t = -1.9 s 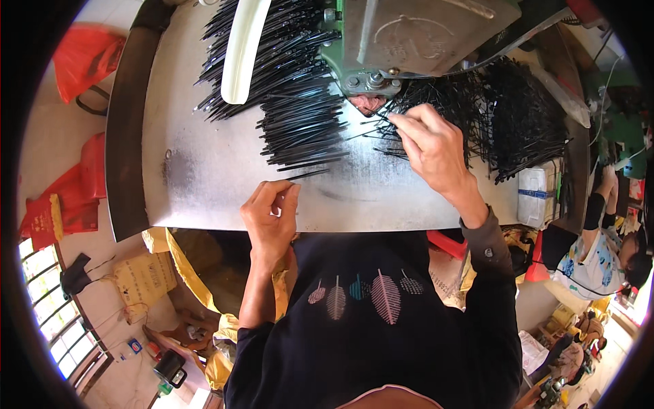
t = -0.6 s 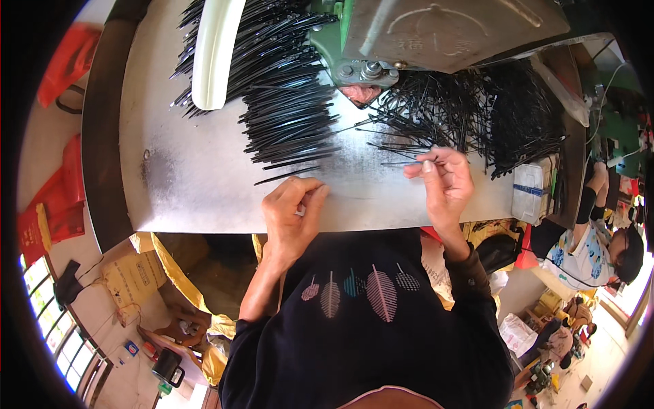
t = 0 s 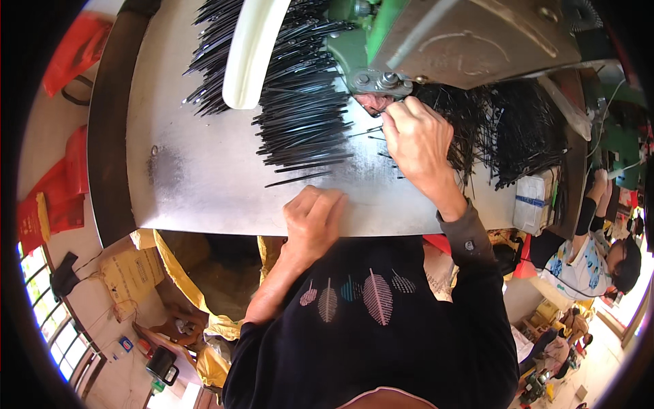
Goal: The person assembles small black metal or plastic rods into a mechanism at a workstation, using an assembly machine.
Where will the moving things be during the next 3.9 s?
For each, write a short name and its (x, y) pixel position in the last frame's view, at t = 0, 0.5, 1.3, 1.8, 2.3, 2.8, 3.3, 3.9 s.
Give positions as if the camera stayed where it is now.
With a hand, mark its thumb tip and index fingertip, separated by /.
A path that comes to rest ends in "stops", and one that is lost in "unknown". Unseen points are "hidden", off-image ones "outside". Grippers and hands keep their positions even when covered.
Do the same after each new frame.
thin black hooked rod: (384, 113) (416, 174) (410, 176) (410, 176) (410, 176) hidden hidden hidden
thin black hooked rod: hidden hidden hidden (403, 115) (415, 181) (402, 190) stops
right hand: (387, 115)/(392, 112) (439, 169)/(442, 159) (400, 107)/(414, 100) (407, 115)/(410, 112) (435, 184)/(436, 175) (396, 120)/(407, 125) (425, 170)/(430, 175) (393, 141)/(401, 144)

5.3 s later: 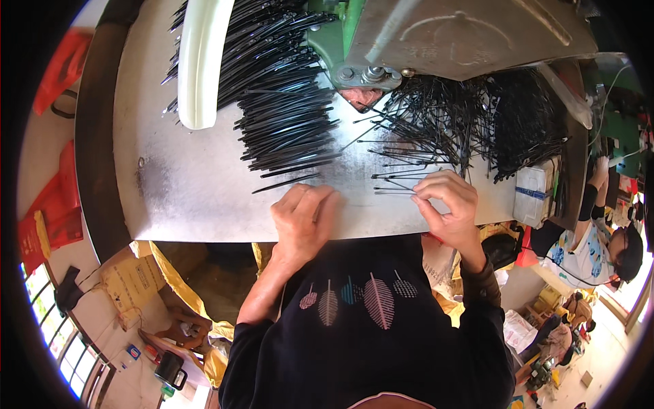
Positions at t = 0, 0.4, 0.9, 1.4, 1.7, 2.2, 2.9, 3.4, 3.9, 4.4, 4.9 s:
thin black hooked rod: (358, 138) (358, 138) (350, 136) (413, 152) hidden hidden hidden hidden hidden hidden hidden
thin black hooked rod: hidden hidden hidden hidden hidden hidden hidden (428, 143) (445, 157) (404, 178) (387, 180)
left hand: (332, 194)/(330, 191) (331, 195)/(330, 191) (330, 195)/(328, 193) (330, 194)/(328, 193) (329, 194)/(327, 192) (328, 194)/(326, 193) (326, 192)/(322, 190) (326, 192)/(322, 190) (325, 194)/(324, 192) (333, 191)/(333, 187) (331, 166)/(340, 173)
right hand: (417, 197)/(423, 194) (397, 166)/(393, 155) (364, 145)/(366, 140) (429, 159)/(436, 148) (429, 151)/(445, 132) (442, 163)/(447, 159) (450, 145)/(455, 135) (427, 149)/(433, 149) (454, 178)/(460, 178) (429, 192)/(432, 195) (420, 197)/(423, 197)

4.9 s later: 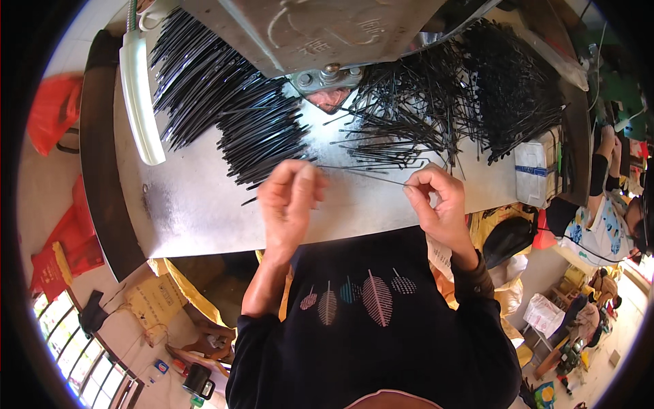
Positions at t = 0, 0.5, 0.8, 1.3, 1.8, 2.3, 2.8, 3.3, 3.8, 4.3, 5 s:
bundle of thin black hooked rods: hidden hidden (369, 161) (380, 165) (382, 176) (382, 177) (382, 179) (381, 180) (380, 181) (381, 175) (382, 175)
thin black hooked rod: (370, 176) (387, 188) hidden hidden hidden hidden hidden hidden hidden hidden hidden
left hand: (308, 171)/(319, 176) (355, 210)/(357, 207) (373, 216)/(374, 206) (371, 191)/(371, 155) (365, 196)/(374, 164) (366, 199)/(373, 168) (370, 206)/(378, 182) (381, 214)/(390, 174) (376, 216)/(389, 179) (375, 213)/(381, 185) (369, 214)/(384, 183)
right hand: (407, 189)/(409, 189) (376, 195)/(367, 175) (388, 180)/(386, 162) (397, 158)/(394, 142) (404, 154)/(399, 142) (399, 145)/(403, 142) (397, 146)/(399, 143) (395, 143)/(394, 138) (392, 145)/(394, 140) (385, 156)/(386, 150) (390, 157)/(389, 154)

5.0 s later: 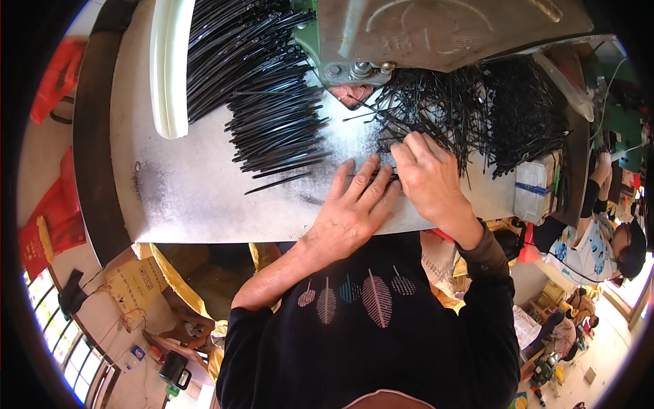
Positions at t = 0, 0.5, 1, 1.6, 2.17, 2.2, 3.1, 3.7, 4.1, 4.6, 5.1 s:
bundle of thin black hooked rods: (390, 178) (398, 182) (384, 185) (386, 182) (382, 192) (382, 193) (394, 188) (394, 189) (393, 187) (394, 192) (389, 181)
left hand: (373, 215)/(393, 186) (381, 207)/(394, 175) (350, 182)/(355, 173) (370, 196)/(375, 175) (371, 204)/(385, 184) (371, 203)/(385, 184) (375, 195)/(385, 180) (378, 198)/(388, 184) (378, 197)/(391, 180) (377, 199)/(388, 185) (376, 190)/(382, 178)
right hand: (401, 161)/(402, 158) (426, 161)/(431, 158) (421, 169)/(420, 152) (412, 170)/(415, 165) (406, 186)/(406, 179) (406, 187)/(406, 180) (442, 210)/(448, 202) (425, 201)/(432, 197) (421, 201)/(423, 188) (447, 203)/(452, 198) (445, 208)/(451, 210)

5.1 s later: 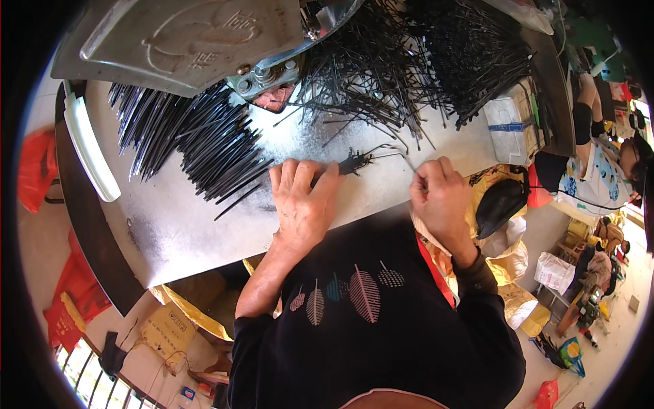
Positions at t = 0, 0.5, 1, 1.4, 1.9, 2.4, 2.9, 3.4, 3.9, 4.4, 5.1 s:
bundle of thin black hooked rods: (345, 167) (344, 169) (348, 180) (350, 186) stops
thin black hooked rod: hidden hidden hidden hidden (412, 117) (400, 138) (387, 138) (366, 168) hidden hidden hidden
thin black hooked rod: hidden hidden hidden hidden hidden hidden hidden hidden hidden (371, 151) (356, 166)
left hand: (336, 179)/(335, 166) (344, 187)/(339, 167) (345, 192)/(342, 177) (346, 198)/(343, 185) (350, 199)/(345, 182) (349, 199)/(344, 182) (350, 199)/(347, 181) (353, 200)/(349, 173) (354, 202)/(349, 177) (354, 203)/(349, 181) (353, 201)/(349, 184)
right hand: (418, 176)/(424, 176) (397, 165)/(392, 148) (365, 179)/(356, 159) (417, 150)/(430, 128) (414, 135)/(419, 132) (404, 153)/(410, 155) (392, 149)/(395, 148) (395, 168)/(396, 162) (363, 146)/(348, 124) (397, 150)/(387, 136) (382, 158)/(370, 146)

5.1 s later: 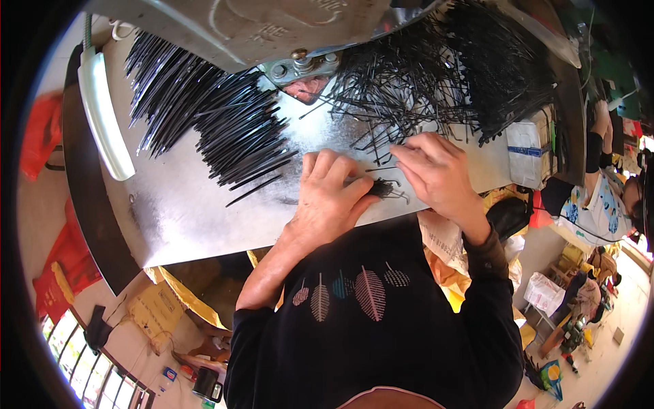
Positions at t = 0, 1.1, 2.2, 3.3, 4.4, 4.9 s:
thin black hooked rod: hidden hidden (404, 149) (374, 175) hidden hidden
left hand: (371, 203)/(370, 185) (368, 201)/(368, 177) (371, 198)/(377, 177) stops
right hand: (405, 164)/(395, 151) (408, 162)/(409, 156) (418, 163)/(422, 164) (400, 161)/(401, 157) (382, 144)/(381, 138) (373, 133)/(374, 129)

